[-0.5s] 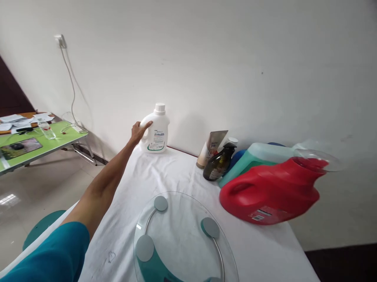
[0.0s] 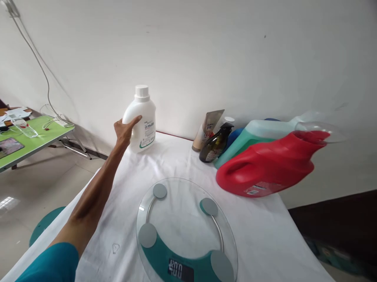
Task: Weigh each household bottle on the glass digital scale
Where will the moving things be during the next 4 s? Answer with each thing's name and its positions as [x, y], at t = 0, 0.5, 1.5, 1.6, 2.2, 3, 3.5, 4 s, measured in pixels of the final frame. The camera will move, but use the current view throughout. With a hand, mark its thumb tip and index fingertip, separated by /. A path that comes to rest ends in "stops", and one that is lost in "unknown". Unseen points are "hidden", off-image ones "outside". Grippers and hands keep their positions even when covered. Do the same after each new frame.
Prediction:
white detergent jug: [141, 122] [153, 150] [205, 192] [205, 192] [201, 189] stops
left hand: [141, 116]/[135, 119] [139, 141]/[124, 149] [199, 204]/[181, 189] [197, 203]/[178, 193] [122, 170]/[128, 186] [129, 173]/[131, 188] stops

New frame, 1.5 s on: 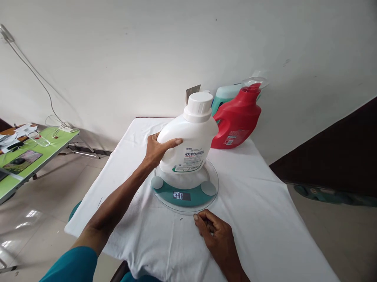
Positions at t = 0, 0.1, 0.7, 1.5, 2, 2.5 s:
left hand: [181, 140]/[172, 141] [180, 139]/[171, 143] [132, 145]/[139, 157] [137, 147]/[141, 159] stops

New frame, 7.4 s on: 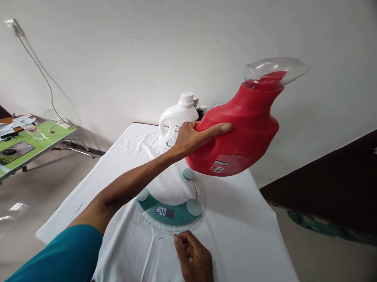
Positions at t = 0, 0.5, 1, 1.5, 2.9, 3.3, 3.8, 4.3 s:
red detergent jug: [236, 135] [171, 155] [175, 156] stops
left hand: [227, 125]/[202, 137] [162, 148]/[146, 159] [167, 155]/[156, 160] [159, 150]/[151, 159] [133, 154]/[136, 168] [135, 155]/[136, 169] [132, 155]/[134, 169] [131, 156]/[132, 170]

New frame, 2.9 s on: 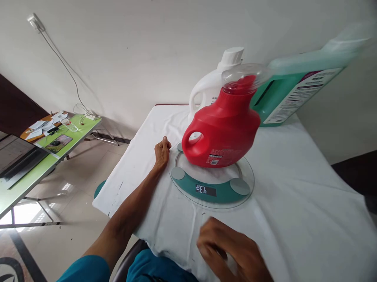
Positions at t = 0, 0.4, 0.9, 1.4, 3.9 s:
red detergent jug: [223, 131] [223, 131] [223, 131] [223, 131] [163, 90]
left hand: [165, 135]/[168, 151] [167, 137]/[169, 151] [164, 137]/[166, 151] [162, 138]/[164, 152] [159, 83]/[150, 97]

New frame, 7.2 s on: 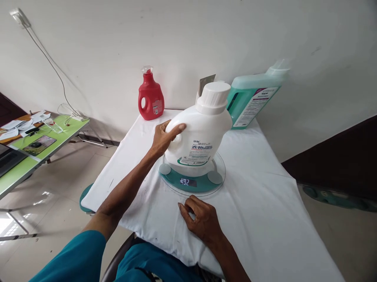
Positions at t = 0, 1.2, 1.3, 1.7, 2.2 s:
left hand: [183, 122]/[175, 133] [154, 134]/[154, 147] stops

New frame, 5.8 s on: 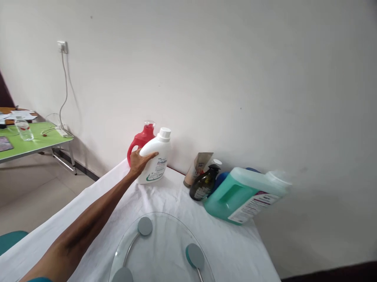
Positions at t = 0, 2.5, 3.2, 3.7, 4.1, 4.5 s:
dark olive pump bottle: [204, 184] [194, 193] [173, 239] stops
left hand: [157, 153]/[150, 152] [206, 216]/[199, 193] outside/[176, 243] outside/[172, 230] [128, 207]/[127, 217] [129, 210]/[127, 218]

